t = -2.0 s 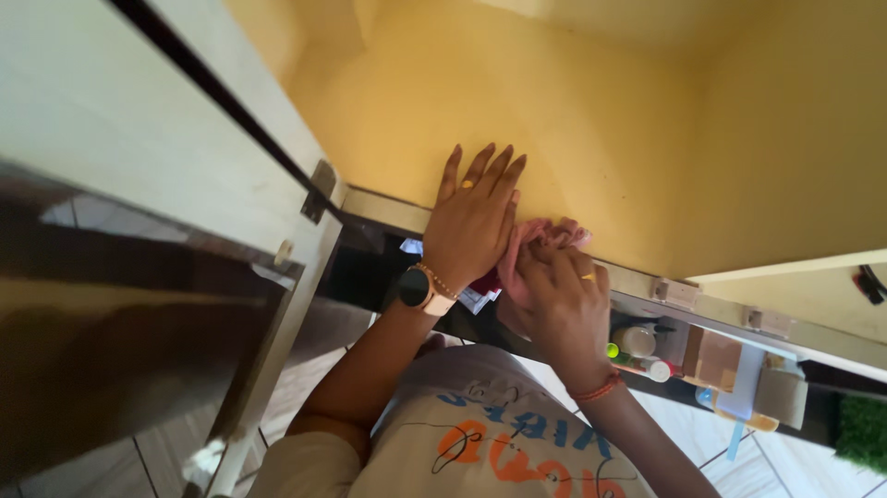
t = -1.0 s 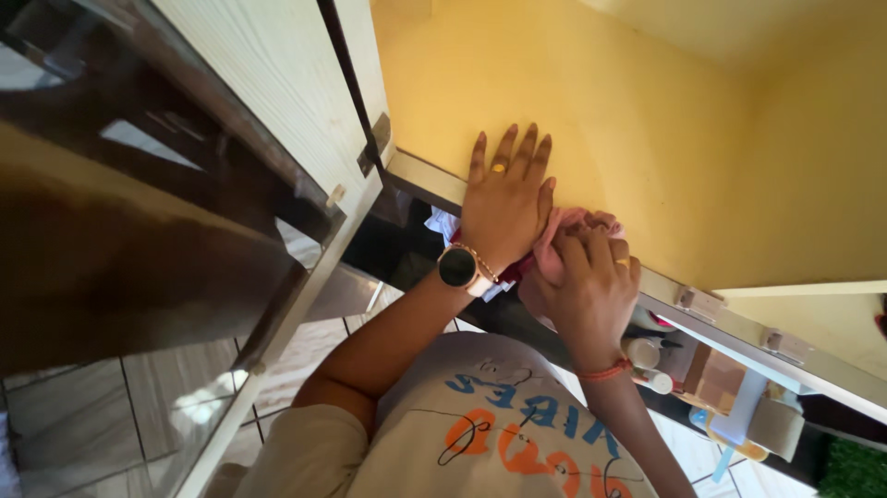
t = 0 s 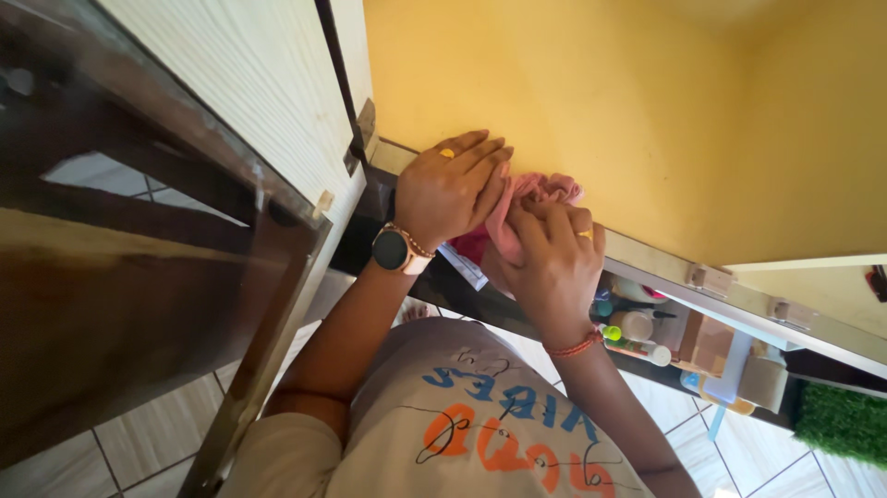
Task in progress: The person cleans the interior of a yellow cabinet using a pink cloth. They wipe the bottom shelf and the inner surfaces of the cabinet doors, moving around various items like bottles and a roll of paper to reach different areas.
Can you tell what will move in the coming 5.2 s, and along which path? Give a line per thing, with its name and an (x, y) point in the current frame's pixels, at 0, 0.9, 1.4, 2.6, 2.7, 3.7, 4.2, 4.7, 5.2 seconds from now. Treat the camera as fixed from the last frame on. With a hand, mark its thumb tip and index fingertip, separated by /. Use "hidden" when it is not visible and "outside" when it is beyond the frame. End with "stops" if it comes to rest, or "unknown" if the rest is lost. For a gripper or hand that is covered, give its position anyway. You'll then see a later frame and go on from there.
pink cloth: (520, 214) (536, 227) (541, 229) (596, 257) (630, 271) (621, 265) (520, 220) (615, 259) (512, 247)
left hand: (503, 166)/(503, 152) (502, 179)/(508, 128) (505, 190)/(508, 126) (509, 164)/(505, 108) (506, 165)/(506, 109) (501, 165)/(496, 120) (497, 165)/(493, 117) (502, 167)/(498, 121) (501, 149)/(486, 96)
right hand: (502, 240)/(512, 210) (524, 226)/(541, 191) (530, 233)/(540, 191) (579, 276)/(611, 246) (610, 281)/(647, 258) (600, 271)/(638, 258) (505, 241)/(540, 213) (594, 268)/(638, 248) (501, 267)/(530, 222)

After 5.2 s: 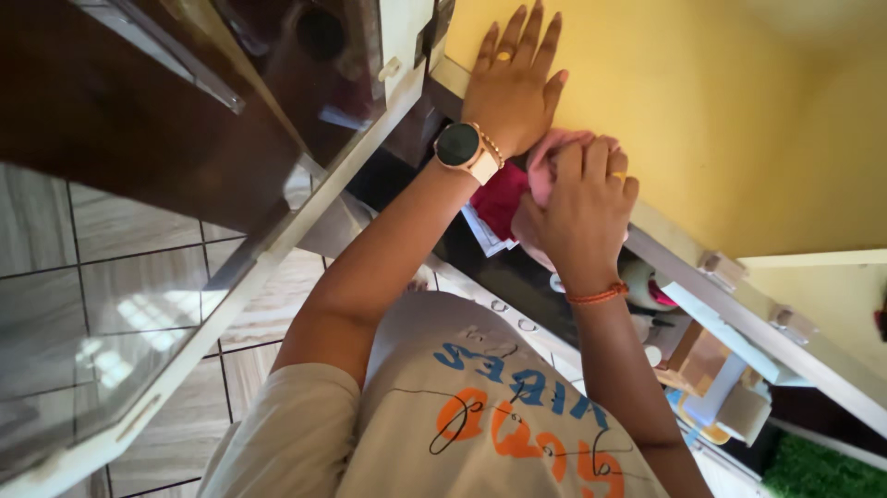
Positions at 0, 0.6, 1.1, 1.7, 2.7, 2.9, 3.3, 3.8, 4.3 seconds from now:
pink cloth: (547, 177) (633, 234) (563, 184) (594, 195) (581, 164) (557, 140) (632, 200) (611, 180) (613, 174)
left hand: (560, 78)/(560, 17) (541, 100)/(555, 34) (542, 101)/(549, 34) (538, 96)/(527, 32) (556, 99)/(558, 35) (557, 97)/(559, 33) (554, 102)/(563, 38) (556, 102)/(571, 42) (559, 102)/(571, 53)
right hand: (530, 198)/(573, 152) (616, 232)/(658, 204) (548, 192)/(585, 155) (582, 198)/(616, 167) (565, 172)/(605, 129) (541, 144)/(574, 100) (621, 200)/(650, 166) (583, 184)/(637, 151) (595, 206)/(625, 158)

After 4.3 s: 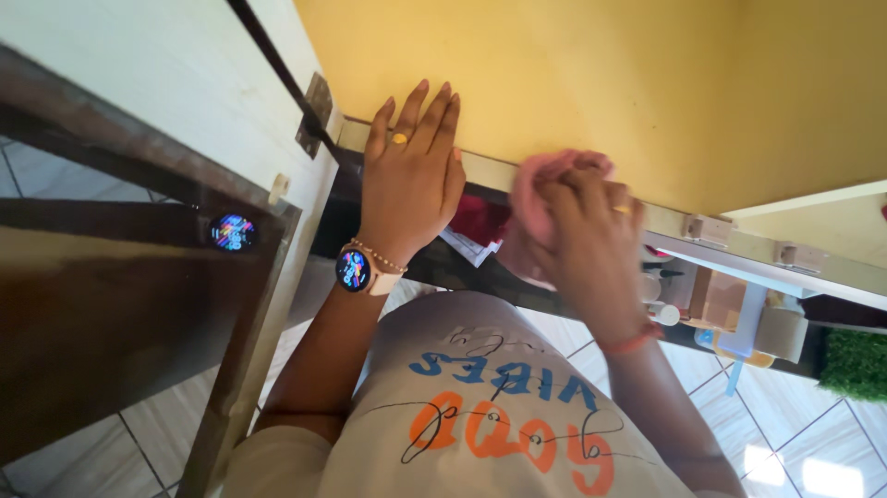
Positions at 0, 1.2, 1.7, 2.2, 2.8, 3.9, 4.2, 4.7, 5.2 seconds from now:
pink cloth: (536, 203) (461, 185) (569, 215) (496, 197) (591, 231) (511, 205) (604, 234) (489, 199) (577, 229)
left hand: (456, 151)/(452, 98) (465, 119)/(457, 62) (478, 129)/(459, 69) (460, 131)/(458, 70) (451, 132)/(459, 70) stops
right hand: (530, 238)/(541, 185) (455, 196)/(460, 147) (561, 221)/(574, 190) (498, 197)/(503, 164) (587, 222)/(602, 203) (513, 208)/(519, 170) (600, 223)/(616, 198) (491, 191)/(488, 154) (576, 216)/(590, 189)

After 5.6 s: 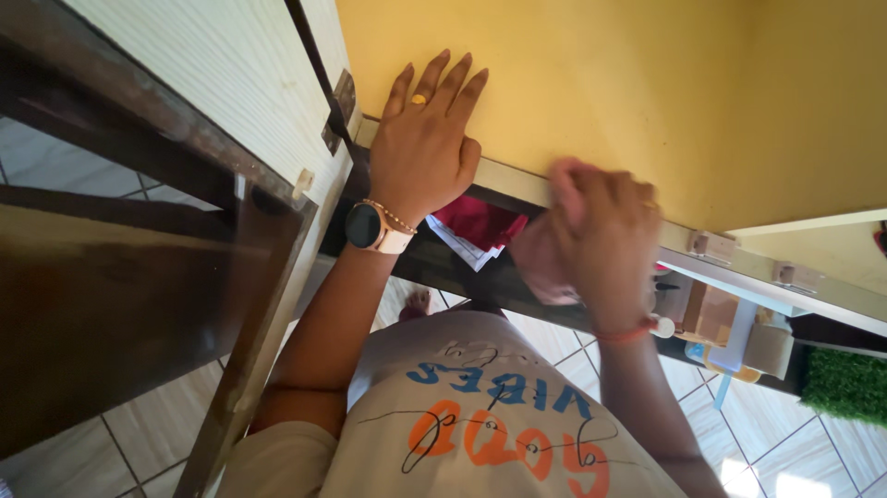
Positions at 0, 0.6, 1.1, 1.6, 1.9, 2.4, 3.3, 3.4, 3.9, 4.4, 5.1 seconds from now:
pink cloth: (560, 221) (503, 208) (616, 238) (557, 208) (494, 182) (555, 211) (490, 191) (504, 193) (618, 235) (493, 191) (601, 235)
right hand: (557, 207)/(575, 177) (505, 197)/(513, 162) (617, 220)/(633, 200) (546, 210)/(573, 192) (476, 207)/(500, 178) (554, 232)/(567, 199) (488, 207)/(499, 177) (500, 222)/(514, 189) (596, 235)/(634, 214) (490, 204)/(503, 175) (584, 233)/(619, 217)

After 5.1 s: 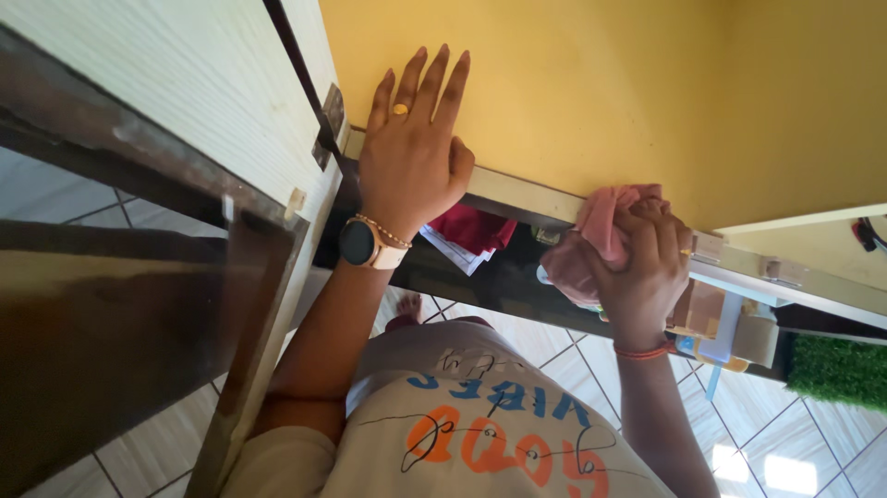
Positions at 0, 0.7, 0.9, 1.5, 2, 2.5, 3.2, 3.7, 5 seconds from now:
pink cloth: (599, 235) (493, 201) (558, 224) (519, 216) (504, 211) (597, 232) (497, 209) (595, 240) (593, 239)
left hand: (452, 140)/(462, 55) (460, 140)/(450, 53) (470, 138)/(451, 50) (455, 141)/(451, 48) (454, 142)/(454, 55) (453, 141)/(465, 52) (451, 140)/(482, 76) (454, 142)/(467, 55) (456, 140)/(471, 90)
right hand: (581, 234)/(617, 216) (492, 219)/(504, 185) (546, 234)/(572, 201) (507, 215)/(535, 192) (501, 225)/(514, 189) (577, 235)/(612, 212) (490, 222)/(506, 187) (586, 242)/(617, 214) (582, 245)/(610, 216)

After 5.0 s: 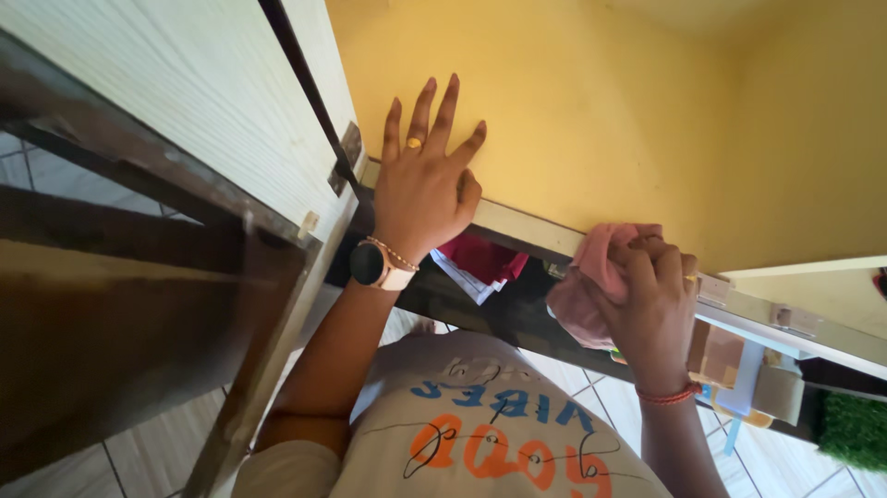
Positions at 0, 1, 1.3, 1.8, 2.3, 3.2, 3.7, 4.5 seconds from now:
pink cloth: (596, 271) (588, 269) (569, 261) (494, 239) (575, 264) (557, 257) (584, 265) (555, 254)
right hand: (585, 276)/(613, 250) (573, 272)/(600, 245) (560, 266)/(587, 239) (492, 250)/(505, 221) (564, 268)/(593, 245) (554, 268)/(569, 240) (573, 269)/(604, 243) (551, 264)/(571, 232)

